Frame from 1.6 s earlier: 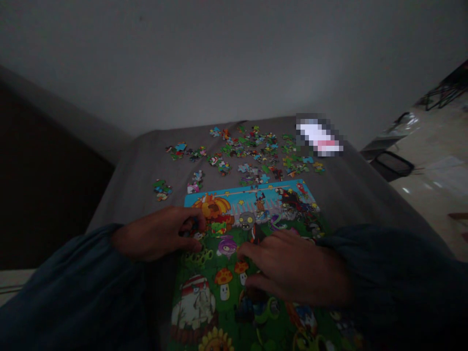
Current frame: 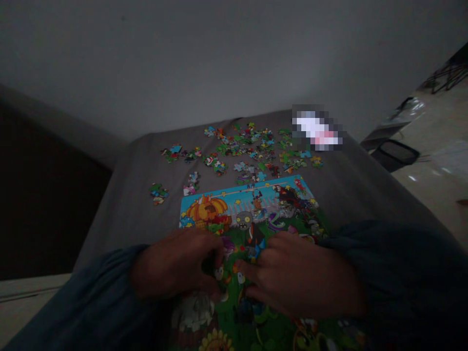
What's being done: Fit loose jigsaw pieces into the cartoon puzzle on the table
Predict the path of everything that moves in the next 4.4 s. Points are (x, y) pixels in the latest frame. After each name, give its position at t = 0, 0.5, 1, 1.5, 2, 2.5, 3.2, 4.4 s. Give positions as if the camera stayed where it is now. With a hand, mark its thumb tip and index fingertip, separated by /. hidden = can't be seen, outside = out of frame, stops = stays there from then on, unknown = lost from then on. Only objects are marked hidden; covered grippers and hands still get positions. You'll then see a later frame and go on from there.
left hand: (218, 297)/(216, 269) (222, 302)/(217, 272) (218, 318)/(223, 282) (225, 297)/(228, 297) (226, 295)/(227, 299) (226, 288)/(227, 285) (214, 230)/(222, 230) (228, 251)/(236, 186)
right hand: (251, 290)/(248, 276) (252, 291)/(246, 273) (253, 290)/(245, 273) (254, 290)/(249, 274) (253, 289)/(246, 273) (253, 291)/(245, 273) (252, 291)/(251, 279) (237, 255)/(227, 235)

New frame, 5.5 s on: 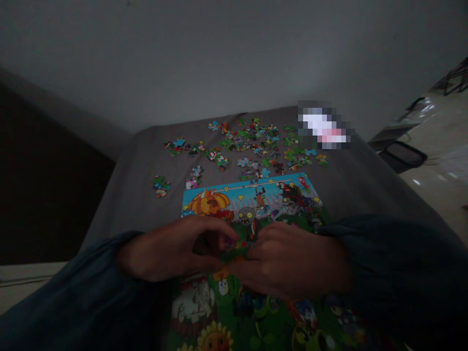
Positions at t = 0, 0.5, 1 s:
left hand: (227, 268)/(238, 246) (222, 263)/(215, 257) (219, 259)/(215, 258)
right hand: (246, 280)/(245, 273) (233, 315)/(221, 277) (243, 231)/(208, 234)

